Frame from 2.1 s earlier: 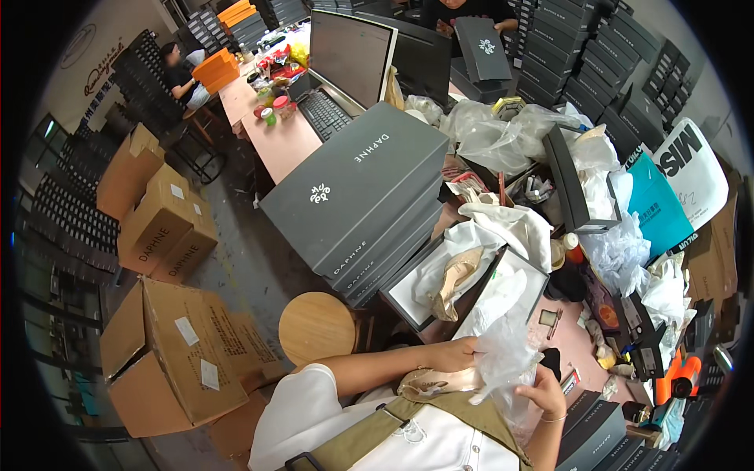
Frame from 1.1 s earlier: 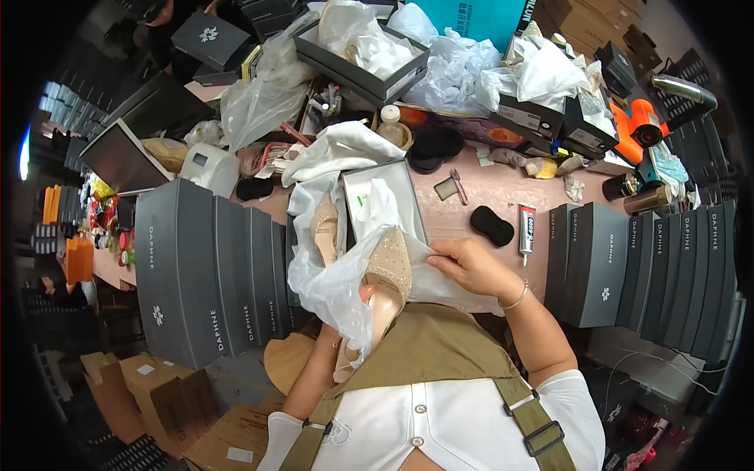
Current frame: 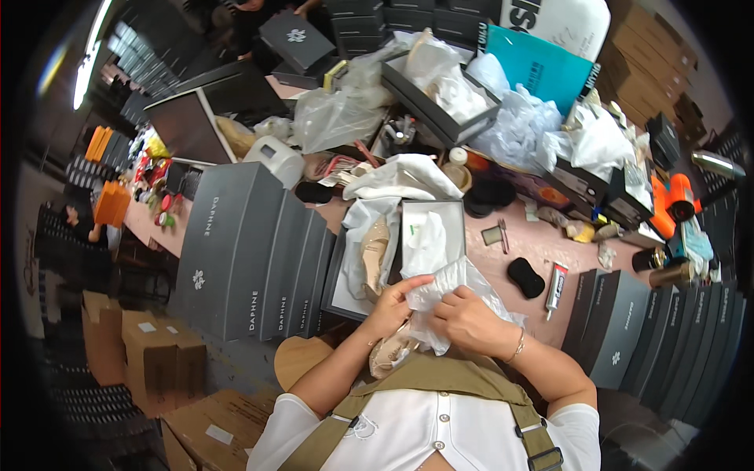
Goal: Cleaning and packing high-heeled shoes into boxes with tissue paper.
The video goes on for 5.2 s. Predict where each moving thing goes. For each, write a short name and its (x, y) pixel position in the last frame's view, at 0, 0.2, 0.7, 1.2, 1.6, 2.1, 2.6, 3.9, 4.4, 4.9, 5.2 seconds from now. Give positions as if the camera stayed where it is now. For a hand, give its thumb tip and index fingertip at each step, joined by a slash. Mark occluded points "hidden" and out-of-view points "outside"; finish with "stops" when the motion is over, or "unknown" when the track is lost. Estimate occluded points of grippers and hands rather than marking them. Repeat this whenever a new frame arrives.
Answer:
beige glittery high-heeled shoe: (403, 337) (406, 341) (402, 329) (413, 296) (447, 319) (417, 330) (411, 341) (442, 297) (444, 300) (433, 304) (408, 329)
translucent plastic wrap: (457, 292) (460, 297) (463, 293) (427, 261) (442, 298) (426, 273) (388, 323) (426, 244) (445, 246) (450, 254) (442, 302)
left hand: (419, 300)/(431, 277) (421, 302)/(431, 279) (423, 294)/(425, 272) (410, 272)/(404, 242) (421, 290)/(406, 263) (397, 300)/(384, 263) (374, 295)/(379, 274) (430, 265)/(422, 237) (441, 266)/(432, 238) (438, 265)/(445, 249) (430, 303)/(447, 285)
right hand: (444, 329)/(440, 324) (437, 329)/(439, 325) (432, 343)/(423, 329) (449, 248)/(455, 251) (429, 283)/(434, 282) (452, 238)/(452, 242) (354, 310)/(358, 306) (438, 265)/(435, 243) (459, 272)/(464, 242) (451, 284)/(468, 255) (468, 293)/(465, 272)

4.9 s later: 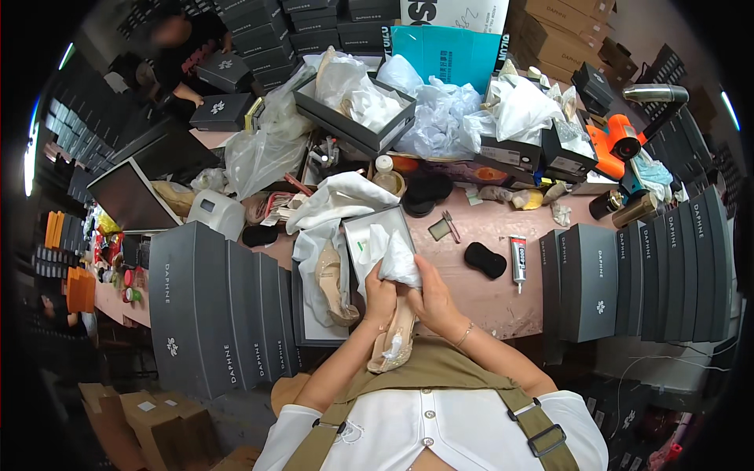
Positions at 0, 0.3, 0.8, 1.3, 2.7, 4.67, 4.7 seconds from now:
beige glittery high-heeled shoe: (398, 313) (391, 342) (399, 348) (395, 303) (420, 283) stops
translucent plastic wrap: (399, 261) (402, 310) (418, 309) (377, 259) (431, 259) stops
translucent plastic wrap: hidden hidden hidden hidden (404, 312) (381, 304) (379, 303)
left hand: (393, 274)/(395, 257) (394, 312)/(406, 291) (407, 310)/(413, 286) (374, 271)/(371, 250) (365, 333)/(360, 316) (334, 297)/(332, 279) (336, 299)/(335, 282)
right hand: (409, 289)/(417, 257) (425, 295)/(416, 275) (430, 290)/(429, 290) (421, 275)/(423, 245) (454, 289)/(446, 275) (401, 300)/(408, 292) (401, 300)/(409, 291)

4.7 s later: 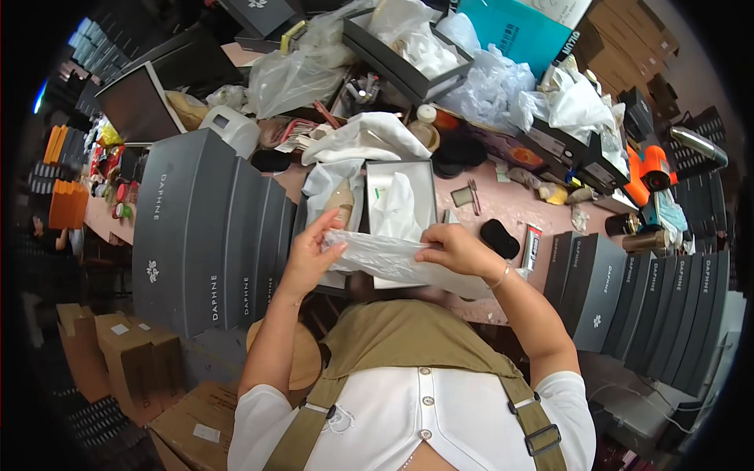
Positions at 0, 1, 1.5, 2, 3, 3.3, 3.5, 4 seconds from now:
beige glittery high-heeled shoe: (339, 205) (339, 205) (339, 205) (339, 205) (372, 324) (405, 334) (410, 322) (398, 311)
translucent plastic wrap: (391, 258) (393, 270) (392, 229) (370, 240) (406, 223) (401, 254) (385, 248) (396, 265)
left hand: (346, 244)/(348, 225) (327, 243)/(333, 237) (302, 199)/(308, 195) (306, 215)/(308, 208) (345, 280)/(382, 287) (372, 252)/(393, 249) (367, 251)/(376, 240) (399, 295)/(407, 266)
right hand: (417, 260)/(426, 253) (422, 283)/(432, 275) (526, 264)/(531, 250) (394, 230)/(404, 238) (411, 246)/(413, 241) (414, 285)/(414, 281) (435, 268)/(437, 266) (451, 284)/(447, 277)

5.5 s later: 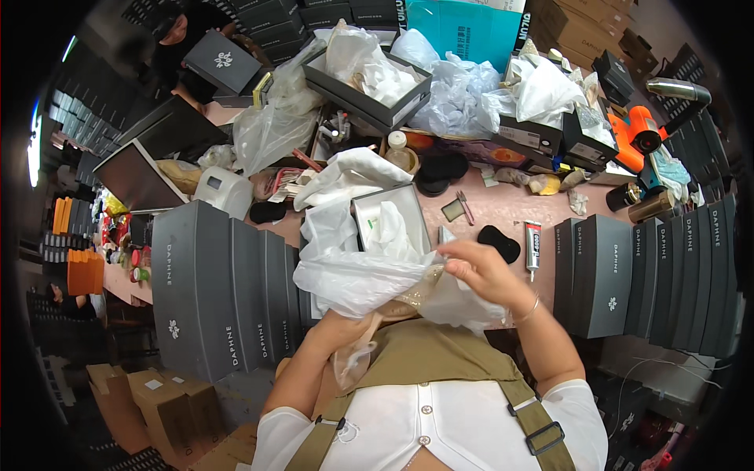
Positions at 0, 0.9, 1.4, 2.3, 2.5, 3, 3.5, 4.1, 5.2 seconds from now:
beige glittery high-heeled shoe: (386, 316) (379, 323) (387, 320) (398, 285) (396, 290) (395, 286) (392, 293) (368, 274) (437, 230)
translucent plastic wrap: (383, 283) (430, 278) (414, 299) (387, 248) (387, 256) (382, 248) (376, 251) (340, 248) (399, 203)
left hand: (370, 306)/(381, 289) (386, 296)/(387, 267) (394, 309)/(394, 277) (384, 267)/(377, 238) (384, 273)/(372, 238) (385, 272)/(373, 238) (378, 275)/(361, 243) (348, 250)/(337, 241) (297, 230)/(304, 240)
right hand: (444, 271)/(437, 253) (410, 330)/(400, 315) (445, 276)/(451, 281) (392, 302)/(388, 288) (410, 302)/(406, 281) (396, 272)/(395, 242) (392, 267)/(387, 235) (394, 291)/(382, 240) (488, 241)/(456, 233)

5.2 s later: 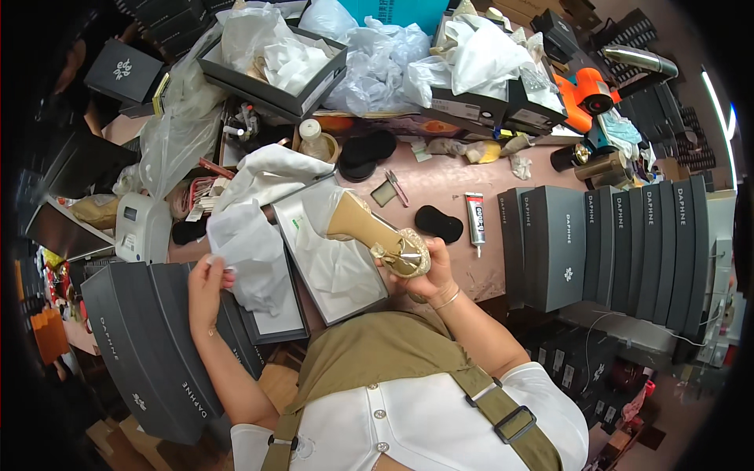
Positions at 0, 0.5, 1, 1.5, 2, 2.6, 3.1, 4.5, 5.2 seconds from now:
beige glittery high-heeled shoe: (371, 233) (389, 246) (277, 262) (263, 277) (251, 290) (355, 352) (438, 418) (481, 422) hidden
translucent plastic wrap: (323, 207) (338, 220) (228, 261) (216, 278) (205, 279) (299, 354) (387, 404) hidden hidden
white fabric shoe bag: (251, 257) (302, 260) (307, 225) (307, 225) (307, 225) (385, 296) (389, 358) (460, 419) (429, 303)
black shoe sponge: (438, 224) (438, 224) (429, 220) (348, 283) (419, 238) (434, 209) stops
left hand: (219, 255)/(229, 263) (285, 288)/(284, 278) (277, 246)/(286, 242) (255, 256)/(277, 254) (234, 278)/(264, 272) (373, 358)/(377, 340) (361, 378)/(358, 373) (467, 458)/(480, 454) (408, 372)/(362, 339)
right hand: (431, 237)/(393, 232) (444, 257)/(401, 249) (435, 234)/(436, 208) (372, 296)/(349, 289) (416, 268)/(411, 250) (431, 322)/(379, 355) (493, 436)/(433, 428) (486, 425)/(455, 401) (425, 334)/(390, 315)

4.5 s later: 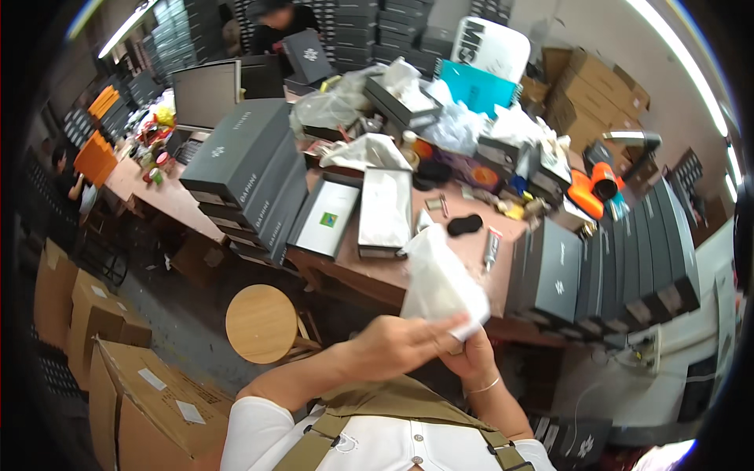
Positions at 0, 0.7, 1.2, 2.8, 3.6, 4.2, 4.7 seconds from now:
beige glittery high-heeled shoe: (424, 220) (424, 220) (424, 220) (424, 220) (430, 231) (422, 191) (407, 195)
translucent plastic wrap: (424, 219) (424, 219) (424, 219) (424, 219) (428, 223) (403, 187) (379, 192)
white fabric shoe bag: (442, 283) (447, 199) (377, 150) (379, 208) stops
white fabric shoe bag: (385, 210) (385, 210) hidden (347, 171) (349, 166) (375, 187) (371, 165)
left hand: (433, 343)/(451, 329) (417, 232)/(397, 210) (389, 179)/(369, 168) (324, 171)/(324, 154) (325, 148)/(325, 145) (356, 165)/(356, 163) (366, 165)/(366, 162)
right hand: (464, 314)/(440, 296) (436, 229)/(415, 230) (455, 205)/(425, 210) (402, 246)/(399, 238) (435, 278)/(438, 255) (468, 210)/(437, 218) (455, 210)/(424, 208)

